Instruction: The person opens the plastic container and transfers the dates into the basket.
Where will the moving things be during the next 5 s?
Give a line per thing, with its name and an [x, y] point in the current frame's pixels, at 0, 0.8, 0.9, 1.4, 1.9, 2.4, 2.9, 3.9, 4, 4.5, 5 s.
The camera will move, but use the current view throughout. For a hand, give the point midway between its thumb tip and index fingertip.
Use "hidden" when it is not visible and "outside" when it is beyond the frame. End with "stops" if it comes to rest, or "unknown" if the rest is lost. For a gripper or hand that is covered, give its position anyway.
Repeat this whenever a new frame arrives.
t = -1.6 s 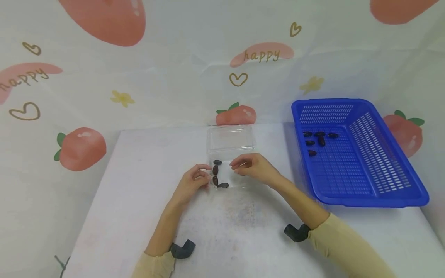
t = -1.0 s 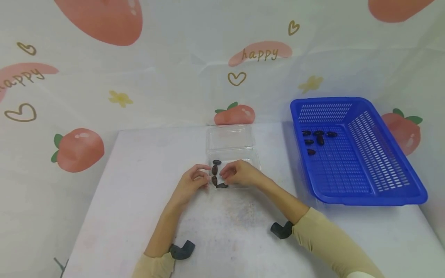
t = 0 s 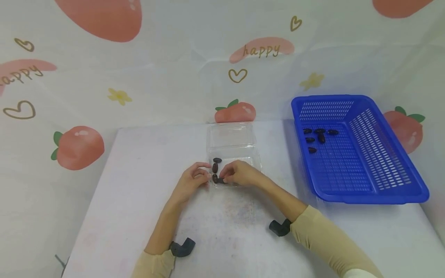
dark brown date: [221, 181] [228, 167] [231, 164] [256, 154] [289, 147] [313, 142] [325, 140] [324, 149] stops
right hand: [220, 181] [228, 166] [231, 164] [256, 154] [291, 146] [317, 142] [329, 139] [329, 148] [330, 149] [333, 142] [327, 133]

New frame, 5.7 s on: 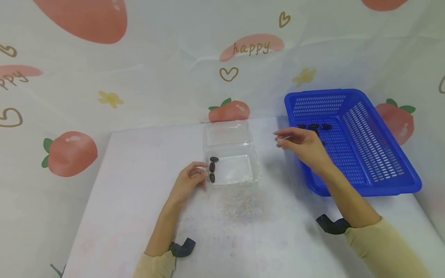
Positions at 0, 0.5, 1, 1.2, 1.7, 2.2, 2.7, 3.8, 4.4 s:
dark brown date: [212, 167] [212, 167] [212, 167] [212, 167] [212, 167] [212, 168] [211, 170] [248, 152] [282, 139]
right hand: [276, 138] [241, 156] [220, 159] [216, 161] [214, 166] [211, 170] [209, 168] [247, 150] [284, 137]

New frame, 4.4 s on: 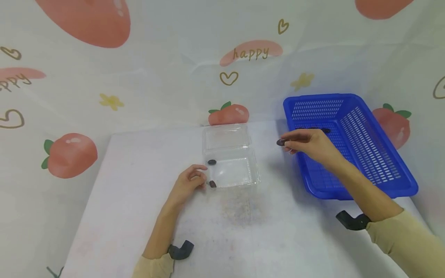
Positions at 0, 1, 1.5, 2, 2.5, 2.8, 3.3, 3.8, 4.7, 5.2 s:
dark brown date: [282, 142] [327, 130] [327, 134] [327, 139] stops
right hand: [283, 141] [332, 130] [330, 133] [330, 137] [331, 138] [331, 135] [322, 132] [296, 137] [234, 157] [219, 158]

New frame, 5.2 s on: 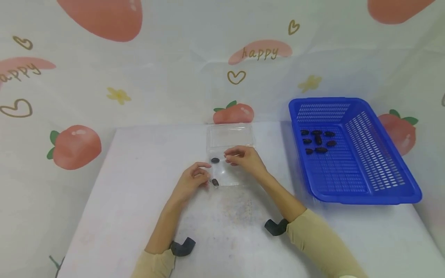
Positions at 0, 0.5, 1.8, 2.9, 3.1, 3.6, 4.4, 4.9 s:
dark brown date: [215, 161] [215, 161] [212, 163] [232, 156] [244, 152] [279, 143] [326, 135] [336, 141]
right hand: [223, 156] [217, 160] [210, 165] [231, 157] [243, 152] [279, 143] [330, 135] [339, 139]

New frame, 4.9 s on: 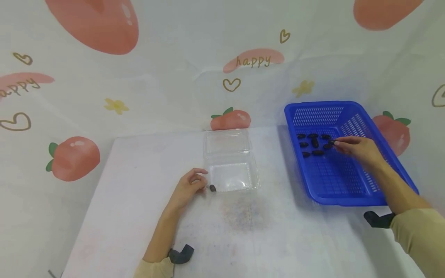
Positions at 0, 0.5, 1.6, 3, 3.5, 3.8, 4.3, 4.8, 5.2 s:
dark brown date: [332, 143] [331, 151] stops
right hand: [335, 142] [332, 150] [326, 137] [226, 170] [214, 179] [210, 183] [210, 191] [210, 186] [217, 179]

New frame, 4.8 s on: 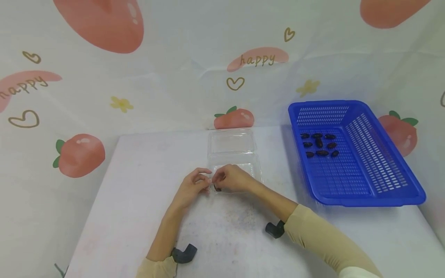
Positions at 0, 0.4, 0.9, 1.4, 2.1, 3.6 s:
dark brown date: [217, 188] [221, 182] [235, 172] [265, 161] [310, 149] [313, 162]
right hand: [213, 185] [220, 178] [236, 170] [267, 160] [313, 148] [315, 160]

